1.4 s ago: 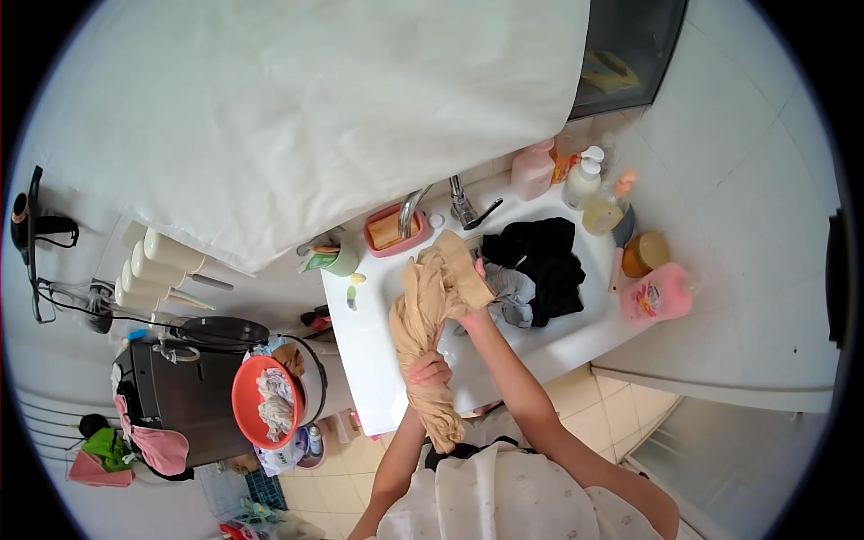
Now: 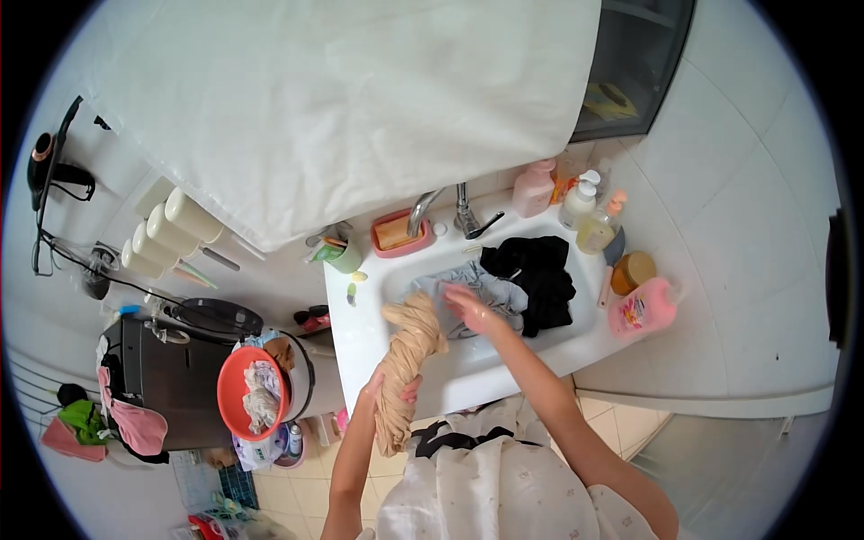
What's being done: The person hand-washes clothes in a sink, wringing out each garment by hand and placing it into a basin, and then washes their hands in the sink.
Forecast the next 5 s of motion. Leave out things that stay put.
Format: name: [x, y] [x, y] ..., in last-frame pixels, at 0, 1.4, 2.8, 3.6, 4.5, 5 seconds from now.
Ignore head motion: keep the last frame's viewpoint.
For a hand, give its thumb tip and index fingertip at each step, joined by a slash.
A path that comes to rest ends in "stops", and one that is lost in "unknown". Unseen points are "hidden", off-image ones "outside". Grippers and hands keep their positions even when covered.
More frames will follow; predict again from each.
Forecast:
beige garment: [404, 362] [420, 375] [299, 415] [251, 380] stops
light blue-grey shorts: [479, 293] [479, 293] [479, 293] [479, 293] [465, 317] [465, 319]
left hand: [395, 355]/[419, 367] [432, 357]/[432, 361] [272, 433]/[276, 426] [321, 391]/[322, 384] [444, 335]/[437, 309] [446, 352]/[439, 341]
right hand: [450, 290]/[443, 290] [417, 309]/[420, 303] [254, 361]/[262, 371] [347, 375]/[346, 376] [490, 352]/[486, 342] [503, 339]/[512, 302]

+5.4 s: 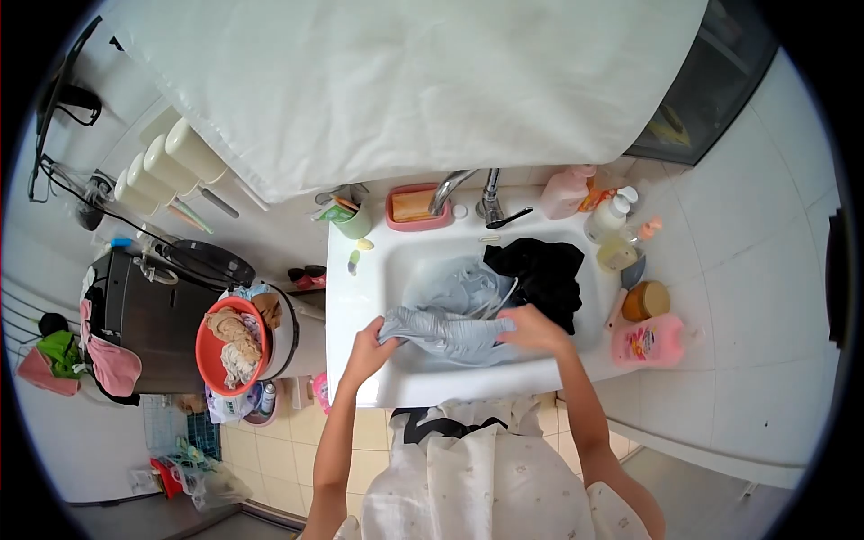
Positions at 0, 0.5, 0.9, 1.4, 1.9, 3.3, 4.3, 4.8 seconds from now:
light blue-grey shorts: [452, 324] [460, 306] [462, 306] [464, 310] [456, 334] [456, 325] [460, 302] [460, 308]
left hand: [395, 341]/[393, 333] [427, 303]/[421, 287] [450, 308]/[443, 286] [458, 292]/[449, 270] [442, 339]/[431, 326] [439, 276]/[439, 280] [410, 285]/[400, 276] [430, 344]/[418, 312]
right hand: [499, 341]/[500, 322] [488, 307]/[492, 291] [472, 314]/[481, 295] [475, 298]/[482, 287] [472, 336]/[482, 330] [474, 294]/[480, 289] [514, 277]/[514, 247] [479, 331]/[496, 326]

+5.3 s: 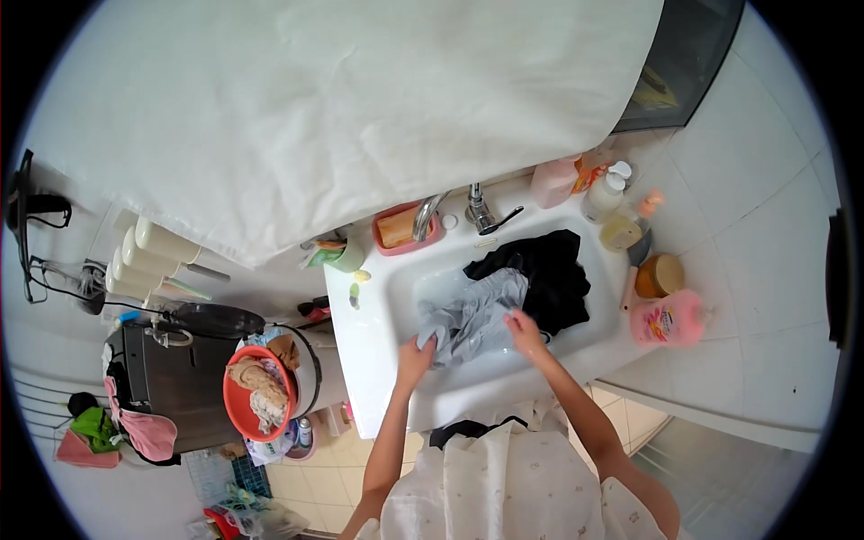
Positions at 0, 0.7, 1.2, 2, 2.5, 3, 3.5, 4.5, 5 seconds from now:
light blue-grey shorts: [470, 319] [461, 335] [471, 323] [463, 311] [444, 319] [458, 325] [465, 309] [466, 319] [484, 322]
left hand: [433, 338]/[429, 336] [399, 327]/[402, 307] [444, 314]/[437, 302] [448, 342]/[447, 332] [415, 316]/[418, 296] [447, 340]/[443, 334] [460, 339]/[452, 317] [442, 296]/[439, 280] [472, 326]/[473, 323]
right hand: [503, 319]/[509, 325] [519, 305]/[530, 305] [501, 284]/[500, 268] [485, 333]/[494, 324] [464, 318]/[473, 308] [490, 325]/[494, 312] [475, 333]/[477, 301] [478, 312]/[479, 295] [499, 373]/[487, 359]

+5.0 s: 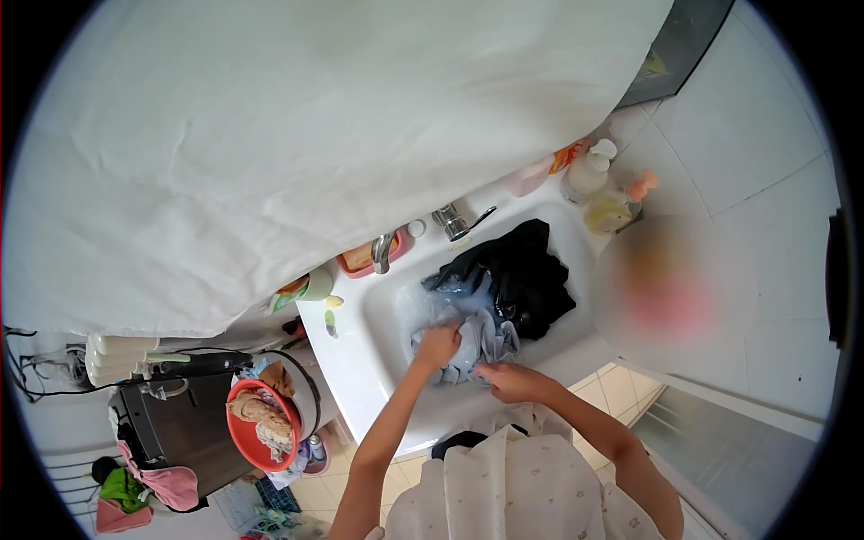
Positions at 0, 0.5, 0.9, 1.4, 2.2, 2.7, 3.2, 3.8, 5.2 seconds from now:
light blue-grey shorts: [470, 332] [462, 312] [462, 323] [462, 334] [458, 394] [432, 385] [386, 315] [434, 365] [450, 362]
left hand: [458, 336]/[460, 331] [445, 346]/[446, 336] [433, 332]/[434, 322] [429, 333]/[418, 324] [394, 399]/[383, 372] [427, 385]/[401, 365] [377, 438]/[324, 395] [354, 362]/[334, 349] [443, 367]/[461, 343]
right hand: [493, 387]/[479, 374] [463, 349]/[461, 335] [479, 301]/[487, 286] [478, 342]/[463, 327] [530, 372]/[510, 355] [467, 426]/[464, 367] [430, 357]/[432, 318] [516, 366]/[508, 327] [486, 396]/[484, 370]

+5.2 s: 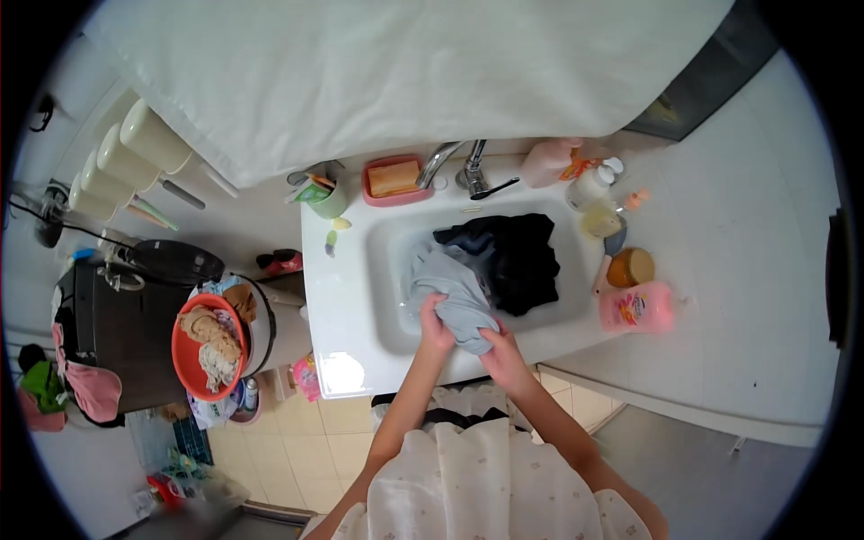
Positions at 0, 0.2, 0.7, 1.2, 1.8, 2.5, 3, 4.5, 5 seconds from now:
light blue-grey shorts: [451, 293] [443, 292] [433, 286] [427, 285] [427, 277] [436, 284] [448, 283] [441, 299] [437, 296]
left hand: [445, 295]/[464, 280] [441, 286]/[457, 272] [449, 291]/[462, 280] [429, 288]/[435, 290] [442, 270]/[448, 275] [455, 283]/[461, 287] [447, 297]/[452, 300] [449, 302]/[456, 304] [443, 336]/[429, 325]
right hand: [480, 331]/[479, 311] [464, 348]/[489, 308] [446, 328]/[464, 296] [422, 343]/[416, 330] [442, 312]/[461, 294] [451, 327]/[452, 318] [456, 352]/[449, 344] [468, 276]/[438, 277] [420, 281]/[428, 279]

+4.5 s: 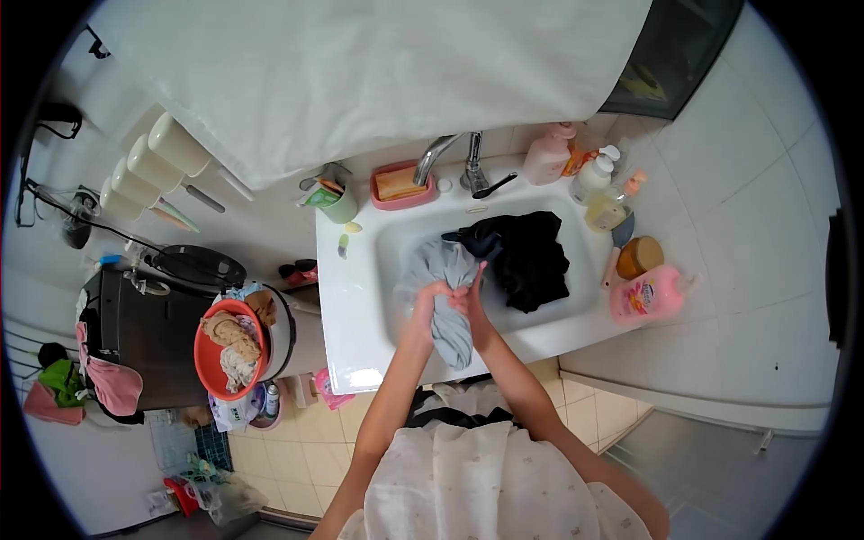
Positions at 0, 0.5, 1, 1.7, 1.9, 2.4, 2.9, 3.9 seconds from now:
light blue-grey shorts: [443, 290] [443, 292] [450, 286] [455, 306] [455, 305] [453, 301] [429, 279] [456, 298]
left hand: [447, 290]/[454, 292] [448, 328]/[435, 320] [401, 348]/[396, 342] [458, 400]/[465, 401] [454, 398]/[461, 398] [432, 398]/[440, 399] [372, 330]/[386, 343] [462, 283]/[461, 271]
right hand: [470, 269]/[442, 271] [427, 278]/[436, 277] [462, 280]/[456, 277] [479, 298]/[467, 295] [479, 296]/[468, 294] [474, 291]/[463, 292] [425, 270]/[426, 256] [437, 270]/[442, 244]

